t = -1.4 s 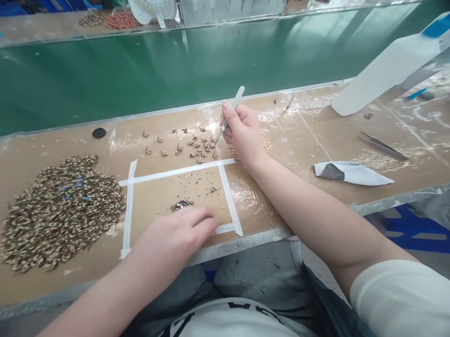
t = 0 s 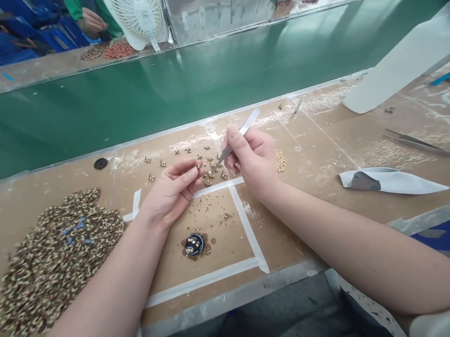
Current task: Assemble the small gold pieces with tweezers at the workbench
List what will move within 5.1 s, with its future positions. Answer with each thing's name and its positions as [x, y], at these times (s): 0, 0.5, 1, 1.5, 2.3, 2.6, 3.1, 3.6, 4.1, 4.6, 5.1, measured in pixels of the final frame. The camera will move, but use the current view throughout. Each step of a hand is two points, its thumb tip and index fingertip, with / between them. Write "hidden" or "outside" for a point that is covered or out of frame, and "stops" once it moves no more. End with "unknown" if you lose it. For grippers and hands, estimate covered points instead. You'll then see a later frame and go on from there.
silver tweezers: [236, 139] [239, 139] [233, 144] [241, 150] [215, 142] [216, 148] [216, 239] [215, 290] [213, 291] [214, 289] [243, 228]
small gold piece: [199, 167] [201, 167] [199, 163] [199, 167] [170, 158] [171, 158] [174, 160] [181, 162] [183, 163] [184, 162] [194, 173]
left hand: [203, 171]/[193, 163] [202, 170]/[187, 166] [202, 169]/[193, 162] [202, 170]/[196, 163] [174, 157]/[166, 154] [175, 158]/[168, 154] [181, 158]/[173, 153] [188, 159]/[177, 152] [189, 161]/[178, 151] [191, 161]/[179, 152] [202, 169]/[193, 159]
right hand: [229, 123]/[228, 153] [231, 126]/[227, 150] [234, 115]/[229, 148] [241, 100]/[238, 144] [215, 129]/[216, 142] [214, 135]/[216, 153] [216, 228]/[174, 231] [220, 273]/[180, 271] [218, 279]/[183, 279] [218, 281]/[187, 280] [239, 217]/[214, 215]

